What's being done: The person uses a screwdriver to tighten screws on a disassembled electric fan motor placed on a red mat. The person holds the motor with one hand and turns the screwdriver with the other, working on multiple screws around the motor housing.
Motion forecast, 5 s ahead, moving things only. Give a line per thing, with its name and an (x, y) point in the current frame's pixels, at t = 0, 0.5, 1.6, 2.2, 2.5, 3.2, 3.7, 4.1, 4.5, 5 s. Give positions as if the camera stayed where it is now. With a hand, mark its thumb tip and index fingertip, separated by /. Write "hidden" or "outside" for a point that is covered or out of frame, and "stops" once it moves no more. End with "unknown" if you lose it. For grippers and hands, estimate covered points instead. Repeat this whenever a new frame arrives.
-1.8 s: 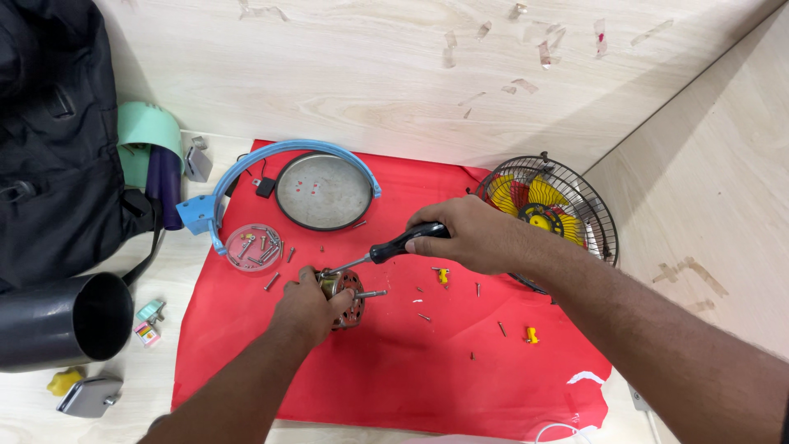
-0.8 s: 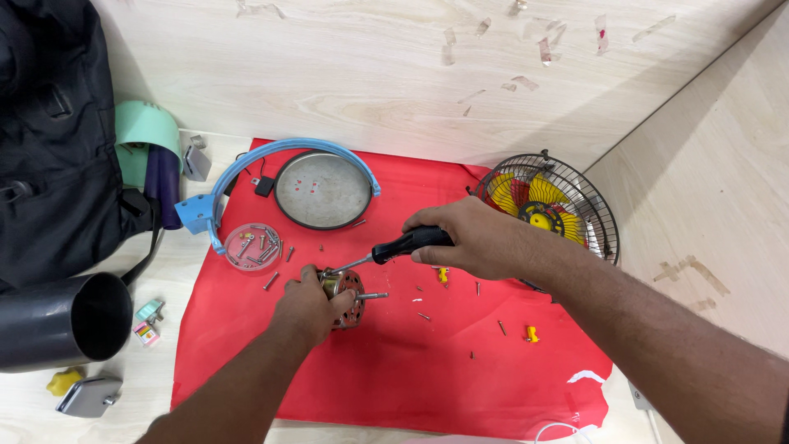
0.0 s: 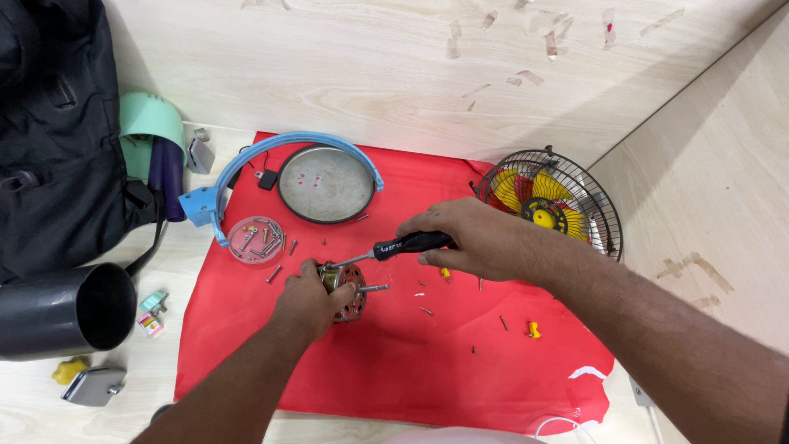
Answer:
right hand: (424, 263)/(399, 234) (418, 253)/(406, 232) (415, 264)/(401, 227) (412, 260)/(402, 233) (411, 250)/(410, 234) (423, 243)/(419, 219) (418, 260)/(410, 231) (412, 258)/(405, 235) (411, 255)/(410, 240) (423, 269)/(436, 249)

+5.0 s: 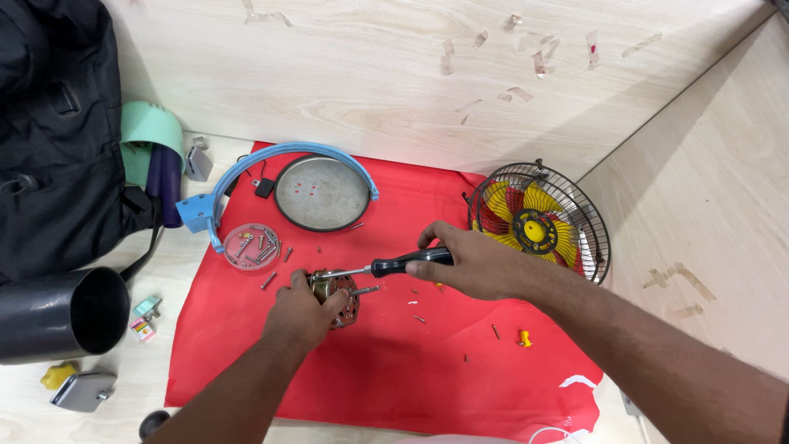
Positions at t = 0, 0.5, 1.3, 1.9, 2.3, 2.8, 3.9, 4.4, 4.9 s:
black-handled screwdriver: (390, 266) (387, 250) (390, 253) stops
right hand: (416, 272)/(429, 253) (411, 251)/(412, 228) (422, 267)/(414, 231) (419, 272)/(410, 238) (419, 272)/(411, 238) (419, 271)/(410, 237) (412, 261)/(415, 236) stops

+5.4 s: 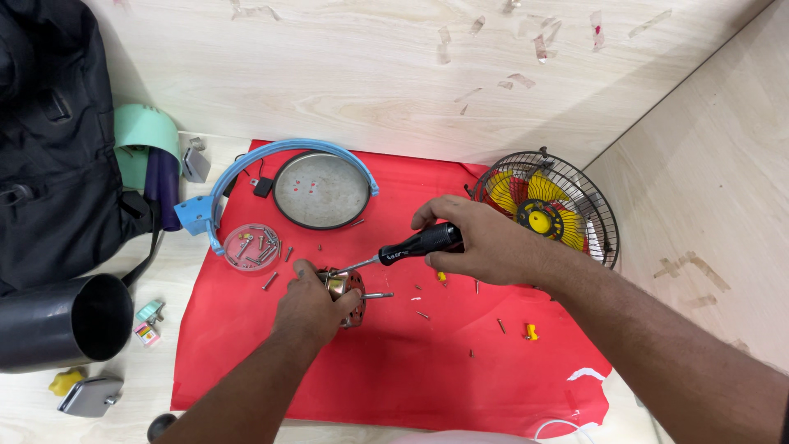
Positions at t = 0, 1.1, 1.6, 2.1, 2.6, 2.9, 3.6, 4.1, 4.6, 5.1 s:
black-handled screwdriver: (397, 252) (395, 248) (397, 251) (395, 253) (397, 256) (408, 250) (442, 264) (433, 291) (426, 305) (427, 304)
metal fan motor: (343, 298) (343, 296) (343, 297) (345, 298) (343, 295) (346, 294) (355, 296) (356, 297) (357, 296) (359, 289)
left hand: (359, 295)/(313, 277) (357, 294)/(312, 278) (358, 294)/(312, 277) (359, 296)/(309, 278) (357, 293)/(309, 276) (364, 296)/(308, 263) (369, 299)/(323, 270) (373, 298)/(323, 278) (377, 303)/(328, 278) (381, 307)/(330, 273)
right hand: (429, 262)/(418, 225) (427, 254)/(418, 226) (420, 256)/(418, 231) (418, 256)/(419, 238) (417, 238)/(431, 256) (435, 256)/(429, 229) (470, 278)/(471, 263) (470, 292)/(473, 268) (461, 338)/(446, 301) (462, 328)/(451, 296)

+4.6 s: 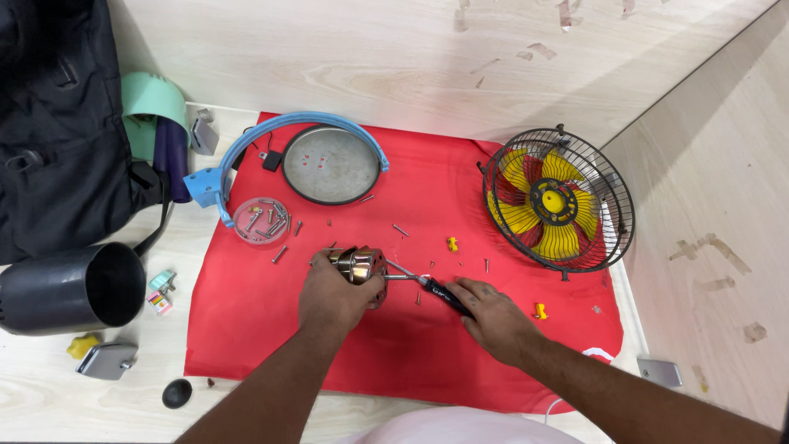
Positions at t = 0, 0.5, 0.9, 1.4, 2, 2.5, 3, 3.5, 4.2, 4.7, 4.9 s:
metal fan motor: (361, 275) (364, 268) (368, 265) stops
long silver screw: (280, 255) (280, 255) (280, 255) (280, 255) (280, 255) (283, 254) (308, 244) (406, 260) (402, 300) (399, 309) (394, 313)
left hand: (381, 283)/(331, 256) (385, 287)/(333, 252) (388, 285)/(342, 255) (349, 255)/(310, 247) (287, 266)/(273, 263) (296, 260)/(269, 265) (307, 253)/(302, 254) (411, 264)/(408, 266) (400, 289)/(400, 289) (396, 297)/(394, 309) (388, 292)/(393, 325)
right hand: (466, 320)/(452, 282) (467, 310)/(457, 277) (462, 312)/(454, 281) (462, 311)/(457, 282) (458, 312)/(454, 279) (451, 305)/(452, 273) (451, 282)/(453, 266) (419, 259)/(409, 263) (416, 301)/(410, 286) (412, 308)/(405, 296) (409, 313)/(400, 298)

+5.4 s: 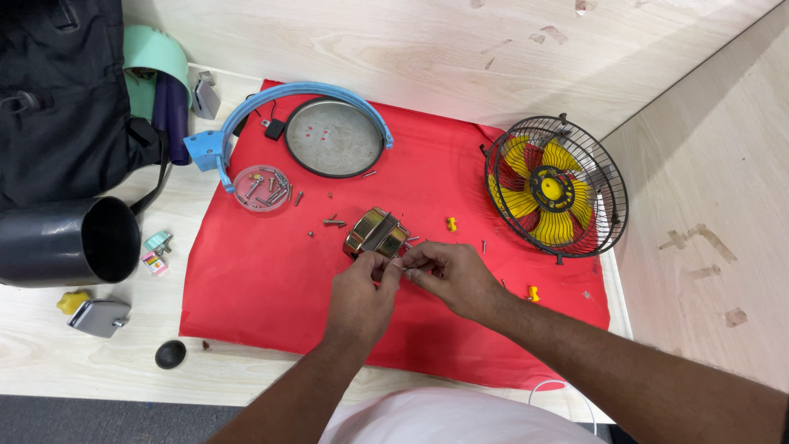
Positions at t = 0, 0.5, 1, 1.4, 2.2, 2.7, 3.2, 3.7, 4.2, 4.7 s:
metal fan motor: (376, 238) (380, 239) (378, 242) (381, 242) (398, 260) stops
long silver screw: (403, 268) (411, 246) (404, 250) (410, 243) (428, 248) (418, 239) (415, 239) stops
left hand: (397, 259)/(391, 271) (372, 233)/(361, 242) (363, 237)/(356, 248) (361, 230)/(352, 238) (388, 251)/(376, 251) (385, 232)/(384, 222) (388, 230)/(386, 233) (393, 233)/(368, 232) (390, 236)/(372, 239) (394, 239)/(384, 242)
right hand: (412, 274)/(404, 263) (416, 252)/(412, 249) (406, 258)/(401, 259) (412, 251)/(408, 253) (432, 255)/(434, 257) (427, 243)/(425, 238) (424, 243)/(419, 241) (420, 241)/(415, 237) (425, 244)/(418, 236) (419, 242)/(412, 230)

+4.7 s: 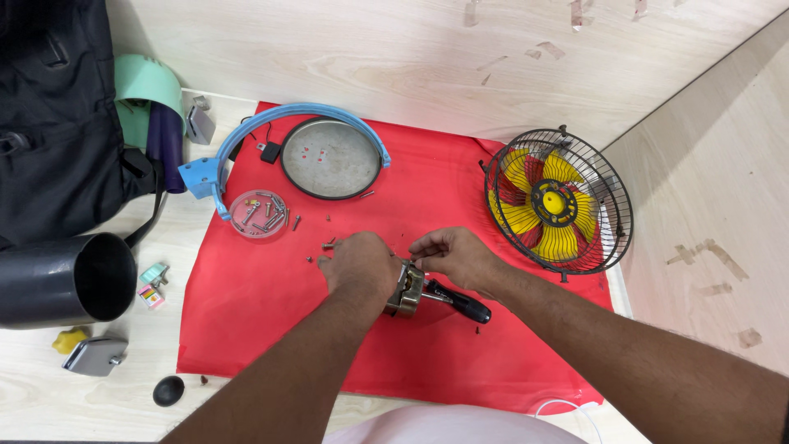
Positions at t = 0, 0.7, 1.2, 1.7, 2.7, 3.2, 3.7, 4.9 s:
long silver screw: (411, 260) (413, 263) (414, 262) (415, 263) (415, 278) stops
left hand: (392, 264)/(383, 266) (388, 261)/(373, 257) (389, 265)/(367, 260) (396, 266)/(392, 263) (401, 272)/(394, 273) (401, 273)/(393, 275) (401, 273)/(393, 274) (393, 263)/(384, 262)
right hand: (418, 265)/(411, 252) (419, 267)/(416, 270) (419, 268)/(417, 272) (421, 267)/(418, 271) (422, 280)/(419, 287) (425, 279)/(422, 273) stops

